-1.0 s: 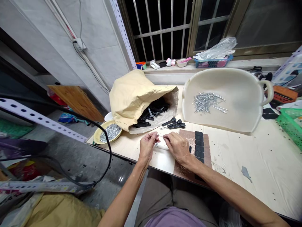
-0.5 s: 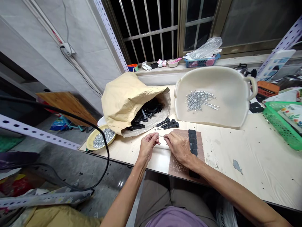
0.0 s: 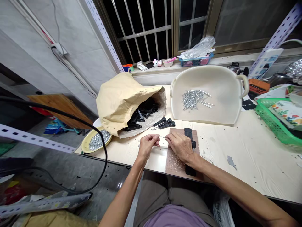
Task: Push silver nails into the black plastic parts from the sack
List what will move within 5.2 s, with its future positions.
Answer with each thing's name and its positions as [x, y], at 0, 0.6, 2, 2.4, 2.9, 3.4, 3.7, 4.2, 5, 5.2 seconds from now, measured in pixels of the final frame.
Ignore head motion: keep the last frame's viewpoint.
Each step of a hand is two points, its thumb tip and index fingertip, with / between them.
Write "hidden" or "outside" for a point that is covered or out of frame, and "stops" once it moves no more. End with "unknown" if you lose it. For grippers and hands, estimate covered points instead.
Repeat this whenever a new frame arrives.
black plastic part: [193, 144] [199, 145] [218, 142] [222, 133] [223, 134] [224, 139] [226, 140] [226, 142] [227, 143] [228, 145]
silver nail: [162, 137] [168, 138] [186, 134] [192, 131] [193, 132] [192, 133] [193, 134] [191, 136] stops
left hand: [159, 136]/[160, 137] [166, 136]/[166, 138] [176, 131]/[176, 134] [181, 138]/[181, 140] [190, 130]/[190, 136] [192, 131]/[189, 136] [193, 130]/[189, 138] stops
right hand: [168, 138]/[168, 139] [172, 139]/[174, 140] [191, 135]/[188, 135] [196, 130]/[195, 131] [198, 132]/[194, 132] [198, 134]/[195, 133] [198, 135]/[195, 135] [198, 137]/[195, 138] stops

